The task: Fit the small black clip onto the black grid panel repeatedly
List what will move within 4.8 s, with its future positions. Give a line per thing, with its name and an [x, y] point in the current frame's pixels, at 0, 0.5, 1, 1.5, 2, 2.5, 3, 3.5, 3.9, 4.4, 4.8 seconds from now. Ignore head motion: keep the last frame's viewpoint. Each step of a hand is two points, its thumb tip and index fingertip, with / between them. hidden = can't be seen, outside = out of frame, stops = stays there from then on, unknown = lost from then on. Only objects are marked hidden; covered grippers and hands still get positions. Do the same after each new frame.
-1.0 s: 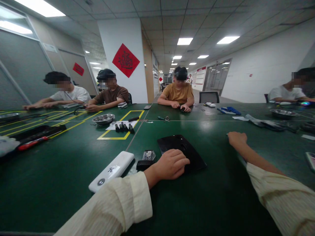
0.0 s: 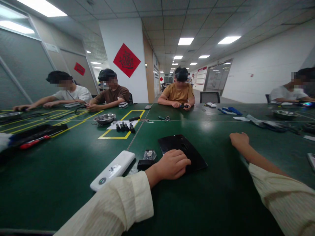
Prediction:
small black clip with metal bracket: [148, 160] [148, 160] [148, 160] [148, 160] [153, 155] [181, 135] [186, 137] [186, 139] [187, 138] [188, 141] [188, 141]
tiny silver screw: hidden hidden hidden hidden [164, 155] [192, 139] stops
left hand: [185, 167]/[189, 165] [185, 168]/[189, 166] [186, 168]/[189, 165] [200, 205]/[203, 206] [193, 188]/[197, 185] [190, 176]/[195, 173] [186, 169]/[193, 166] [182, 162]/[186, 160] stops
right hand: [236, 140]/[232, 142] [197, 136]/[193, 136] [192, 140]/[188, 135] [154, 164]/[152, 155] [158, 161]/[153, 155] [182, 127]/[183, 131] [185, 128]/[192, 135] [182, 138]/[181, 127] [182, 137]/[179, 131] [189, 129]/[196, 127] [191, 137]/[193, 138]

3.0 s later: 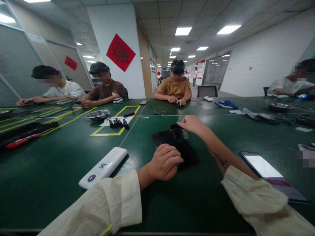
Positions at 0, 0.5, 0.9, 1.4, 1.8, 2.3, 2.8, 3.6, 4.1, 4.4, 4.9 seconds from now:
glossy black panel with grid underside: [176, 146] [176, 146] [176, 146] [176, 146] [176, 146] [176, 146] [176, 146] [176, 146] [176, 151] [174, 147] [170, 144]
small black clip with metal bracket: [177, 132] [175, 134] [177, 134] [177, 137] [177, 137] [177, 137] [177, 137] [177, 137] [178, 140] [179, 134] [182, 137]
tiny silver screw: [184, 134] [184, 134] [184, 134] [184, 134] [184, 134] hidden hidden hidden hidden hidden [156, 136]
left hand: [175, 165]/[182, 162] [171, 158]/[175, 156] [171, 158]/[176, 154] [171, 157]/[177, 155] [172, 156]/[177, 155] [173, 157]/[178, 153] [160, 142]/[168, 147] [151, 135]/[155, 141] unknown
right hand: [177, 123]/[184, 131] [174, 133]/[174, 122] [174, 132]/[171, 126] [182, 124]/[190, 122] [184, 132]/[187, 133] [188, 132]/[190, 132] [164, 141]/[170, 149] [174, 115]/[166, 128] [166, 130]/[172, 129] [174, 128]/[174, 127] [182, 131]/[179, 131]

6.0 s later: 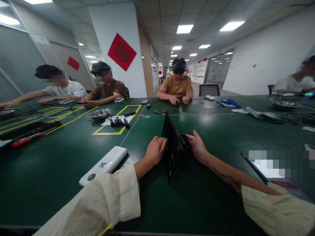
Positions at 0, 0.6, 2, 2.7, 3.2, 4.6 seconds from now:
right hand: [192, 131]/[179, 135] [185, 134]/[179, 135] [185, 137]/[181, 137] [186, 139]/[181, 137] stops

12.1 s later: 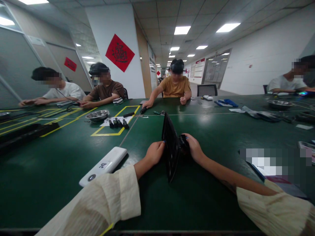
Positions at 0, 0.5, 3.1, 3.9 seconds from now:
glossy black panel with grid underside: [171, 147] [170, 147] [162, 149] [163, 146]
small black clip with metal bracket: [184, 144] [184, 144] [173, 134] [175, 131]
right hand: [186, 138]/[181, 136] [187, 138]/[181, 137] [170, 131]/[170, 128] [172, 128]/[173, 125]

